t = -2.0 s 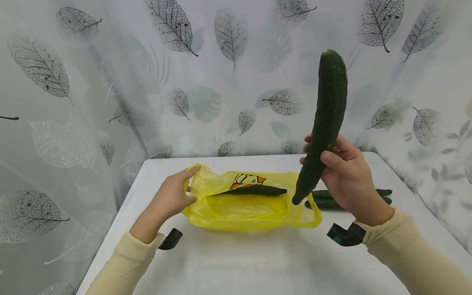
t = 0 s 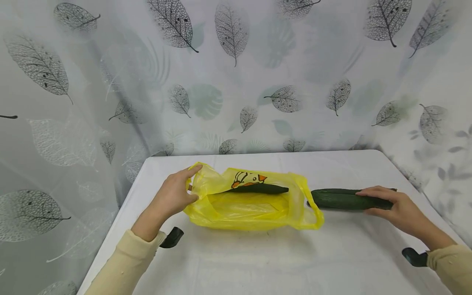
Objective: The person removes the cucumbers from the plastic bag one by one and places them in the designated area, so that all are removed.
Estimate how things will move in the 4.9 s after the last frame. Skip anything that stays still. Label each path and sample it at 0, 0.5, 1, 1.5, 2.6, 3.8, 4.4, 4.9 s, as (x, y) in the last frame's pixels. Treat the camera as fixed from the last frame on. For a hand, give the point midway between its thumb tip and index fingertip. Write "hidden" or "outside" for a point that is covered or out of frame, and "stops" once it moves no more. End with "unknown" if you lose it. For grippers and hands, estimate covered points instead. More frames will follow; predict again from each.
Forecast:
long green cucumber: (355, 200) (361, 214) (357, 216) (357, 215) (366, 228) stops
right hand: (364, 204) (360, 216) (357, 217) (360, 216) (337, 205) (282, 181) (250, 154) (233, 184)

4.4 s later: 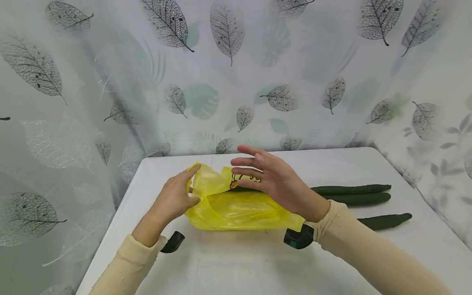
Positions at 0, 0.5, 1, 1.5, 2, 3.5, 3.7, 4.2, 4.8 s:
thick green cucumber: (242, 189) (242, 189) (246, 189) (247, 187) (244, 188) (244, 203) (244, 201) (245, 197) (244, 194)
right hand: (247, 153) (231, 183) (238, 191) (242, 190) (243, 190) (240, 204) (242, 202) (246, 199) (246, 197)

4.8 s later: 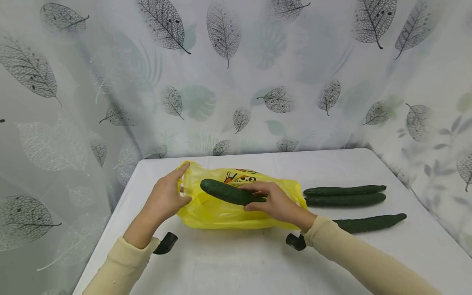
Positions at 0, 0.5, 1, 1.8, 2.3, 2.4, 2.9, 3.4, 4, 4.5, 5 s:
thick green cucumber: (240, 196) (256, 173) (300, 146) (352, 132) (339, 166) (339, 174) (348, 207) (360, 233) (358, 239) stops
right hand: (243, 198) (255, 185) (289, 160) (340, 149) (340, 176) (342, 183) (347, 210) (360, 234) (358, 241) (359, 243) (361, 239)

